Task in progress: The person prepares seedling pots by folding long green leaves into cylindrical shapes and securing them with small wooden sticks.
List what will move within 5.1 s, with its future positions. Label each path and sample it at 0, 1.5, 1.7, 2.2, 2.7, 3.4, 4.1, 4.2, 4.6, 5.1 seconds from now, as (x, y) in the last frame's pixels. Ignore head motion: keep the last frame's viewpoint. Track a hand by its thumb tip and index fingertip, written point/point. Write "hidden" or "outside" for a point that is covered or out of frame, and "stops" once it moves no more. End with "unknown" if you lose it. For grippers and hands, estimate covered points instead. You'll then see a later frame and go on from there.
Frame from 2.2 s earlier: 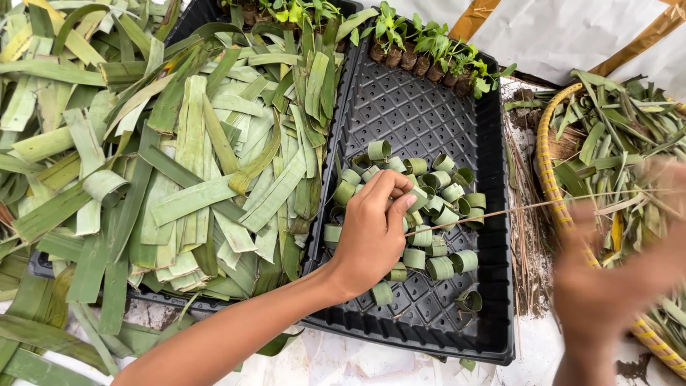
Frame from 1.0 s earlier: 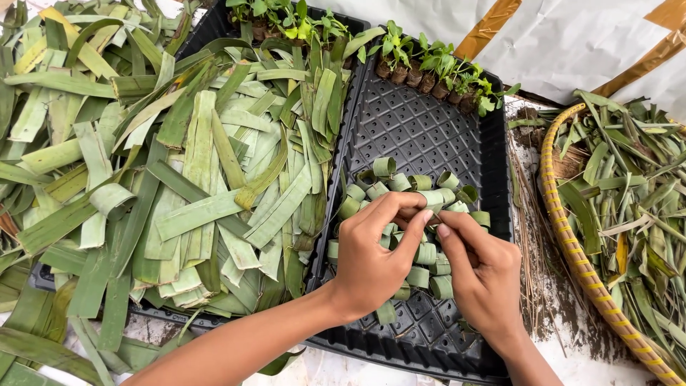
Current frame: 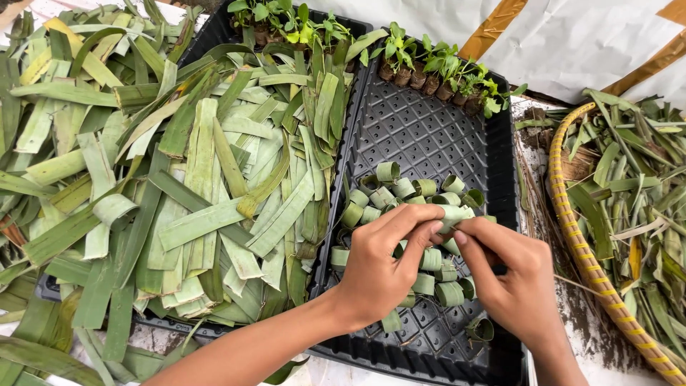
rolled pale green leaf ring: (452, 218) (440, 219) (442, 217) (443, 224) (436, 210) (424, 206) (422, 229) (425, 226) hidden hidden
thin wooden stick: (557, 277) hidden hidden hidden (449, 235) (496, 254) (544, 274) stops
left hand: (435, 225)/(445, 220) (436, 229)/(439, 229) (441, 226)/(441, 222) (443, 232)/(447, 235) (434, 221)/(429, 226) (423, 214)/(419, 199) (416, 219)/(421, 205) (416, 219)/(422, 206) (418, 217)/(420, 219) (265, 244)/(274, 218)
right hand: (458, 236)/(452, 238) (444, 234)/(446, 250) (447, 233)/(445, 248) (449, 238)/(455, 254) (449, 238)/(447, 231) (436, 247)/(433, 232) (430, 250)/(432, 234) (430, 243)/(430, 223) (422, 240)/(420, 231) (319, 208)/(295, 180)

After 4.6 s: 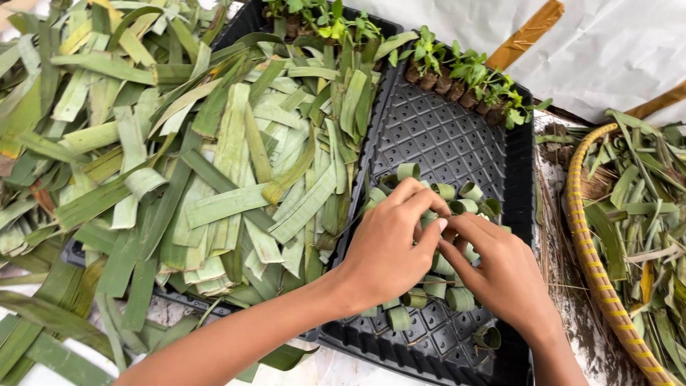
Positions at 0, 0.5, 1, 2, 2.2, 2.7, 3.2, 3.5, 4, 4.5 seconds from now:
grey-green leaf strip: (304, 206) (304, 206) (311, 198) (266, 112) stops
long green leaf strip: hidden hidden hidden hidden hidden (318, 149) (329, 149) (327, 152) (338, 167) (338, 167)
pale and dark green leaf strip: hidden hidden hidden hidden hidden (300, 129) (309, 173) (315, 139) stops
left hand: (443, 219)/(443, 221) (285, 232)/(296, 207) (280, 241)/(301, 218) (296, 191)/(307, 167) (294, 194)/(310, 174) (309, 188)/(304, 158) (302, 174)/(300, 136) (289, 168)/(286, 143) (254, 179)/(254, 160) (251, 183)/(260, 149)
right hand: (441, 243)/(439, 233) (340, 202)/(320, 172) (322, 181)/(322, 178) (311, 191)/(341, 190) (323, 191)/(339, 194) (325, 158)/(327, 163) (335, 161)/(338, 158) (332, 168)/(335, 141) (289, 179)/(282, 158) (277, 149)/(289, 149)

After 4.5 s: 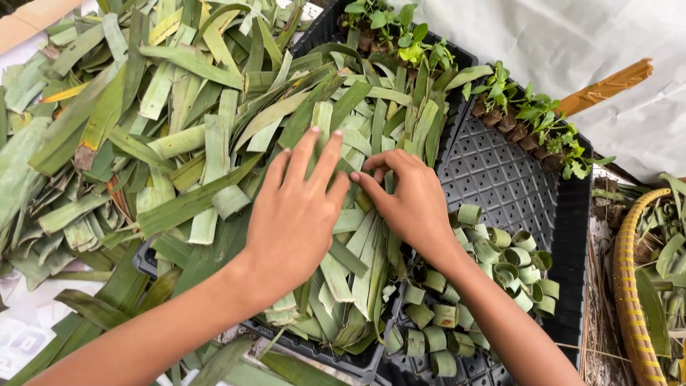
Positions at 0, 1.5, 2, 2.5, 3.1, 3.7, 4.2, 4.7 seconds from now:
grey-green leaf strip: (378, 127) (533, 306) (573, 331) (548, 298) (549, 292) (594, 304) (575, 303) (561, 286)
left hand: (324, 206)/(340, 174) (492, 296)/(485, 304) (545, 309)/(546, 309) (507, 267)/(533, 264) (514, 276)/(533, 263) (567, 326)/(564, 303) (545, 298)/(560, 298) (524, 276)/(530, 276)
right hand: (354, 175)/(364, 176) (566, 275)/(570, 271) (568, 313)/(560, 298) (551, 295)/(555, 281) (525, 306)/(549, 297) (558, 295)/(555, 303) (541, 290)/(542, 297) (514, 344)/(512, 325)

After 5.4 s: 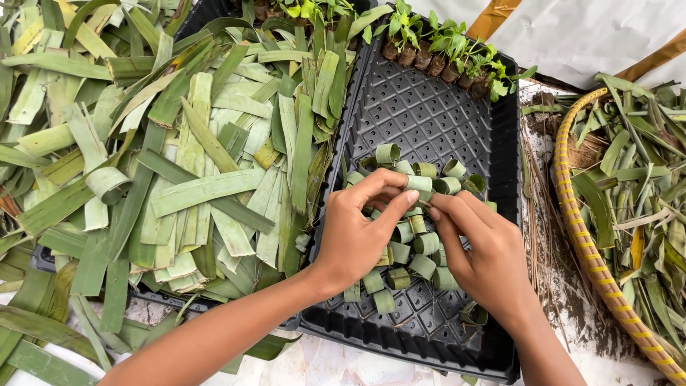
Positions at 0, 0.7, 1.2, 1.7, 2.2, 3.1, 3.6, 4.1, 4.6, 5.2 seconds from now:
thin wooden stick: (431, 207) (433, 217) (543, 259) (433, 211) (431, 214) (430, 215) (430, 210) (427, 211) (431, 220) (434, 217)
grey-green leaf strip: (419, 188) (432, 204) (426, 203) (421, 202) (421, 203) (424, 207) (425, 201) (422, 197) (429, 204) (429, 201)
left hand: (413, 190)/(415, 193) (426, 219)/(424, 213) (419, 198)/(425, 207) (414, 194)/(424, 204) (414, 198)/(423, 208) (413, 199)/(421, 208) (411, 206)/(421, 194) (423, 207)/(421, 202) (428, 211)/(427, 220) (426, 212)/(421, 212)
right hand: (435, 208)/(421, 210) (438, 217)/(433, 227) (444, 217)/(441, 219) (445, 217)/(440, 213) (440, 218)/(438, 221) (439, 221)/(439, 225) (435, 218)/(438, 227) (432, 217)/(431, 222) (435, 225)/(433, 243) (437, 228)/(438, 237)

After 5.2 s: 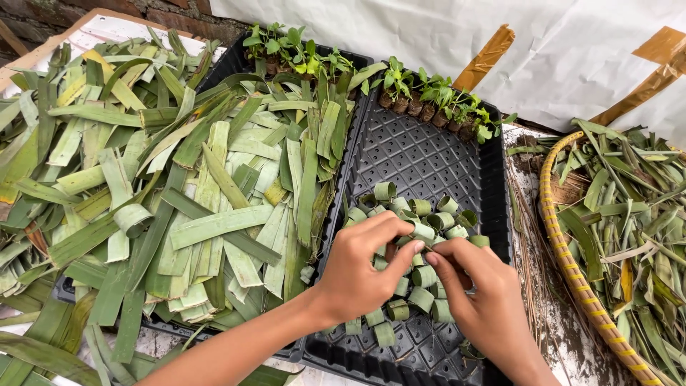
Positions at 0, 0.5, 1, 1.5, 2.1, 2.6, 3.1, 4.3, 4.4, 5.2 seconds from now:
thin wooden stick: (428, 248) hidden hidden hidden (428, 256) (504, 266) (469, 270) stops
grey-green leaf strip: (422, 233) (423, 233) (422, 237) (419, 234) (393, 231) hidden hidden hidden hidden hidden
left hand: (420, 243)/(415, 243) (410, 234)/(419, 236) (413, 239)/(422, 236) (407, 234)/(419, 233) (387, 241)/(397, 224) (368, 244)/(388, 215) (233, 228)/(243, 210) (246, 222)/(254, 165) (240, 214)/(253, 161) (247, 206)/(256, 179)
right hand: (431, 259)/(433, 267) (435, 249)/(437, 256) (430, 248)/(434, 251) (429, 247)/(429, 250) (429, 263)/(433, 264) (418, 274)/(423, 257) (272, 199)/(276, 180) (273, 174)/(273, 168) (261, 200)/(263, 169) (282, 185)/(280, 185)

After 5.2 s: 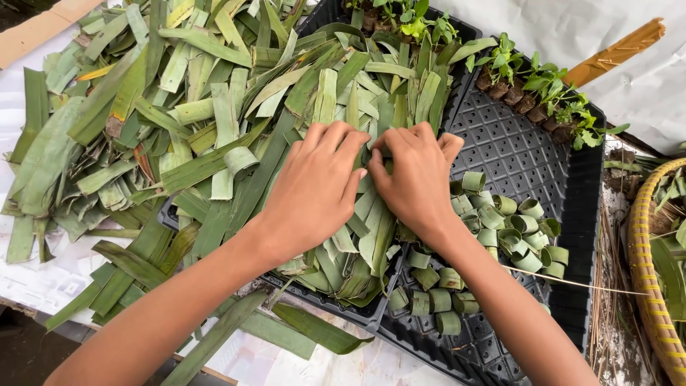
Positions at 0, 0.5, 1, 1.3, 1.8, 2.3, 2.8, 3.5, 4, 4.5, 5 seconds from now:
thin wooden stick: (568, 281) (568, 281) (568, 281) (568, 281) (568, 281) (568, 281) (568, 281) (568, 281) (568, 281) (612, 287) (550, 240)
pale and dark green leaf strip: hidden (432, 159) (527, 238) (538, 240) (532, 232) (523, 239) (522, 226) (544, 231) (560, 238) (527, 225) (527, 220)
left hand: (354, 170)/(367, 143) (415, 169)/(421, 161) (541, 238)/(539, 246) (545, 233)/(563, 234) (527, 233)/(551, 227) (518, 232)/(541, 228) (526, 223)/(543, 213) (524, 230)/(549, 211) (569, 261)/(574, 250) (525, 235)/(534, 234) (536, 228)/(538, 226)
right hand: (381, 154)/(380, 154) (474, 121)/(468, 128) (615, 213)/(628, 223) (553, 245)/(565, 251) (558, 234)/(556, 236) (549, 237)/(563, 233) (517, 269)/(545, 242) (548, 249)/(557, 251) (562, 256)/(569, 254) (517, 275)/(516, 264) (559, 255)/(548, 244)

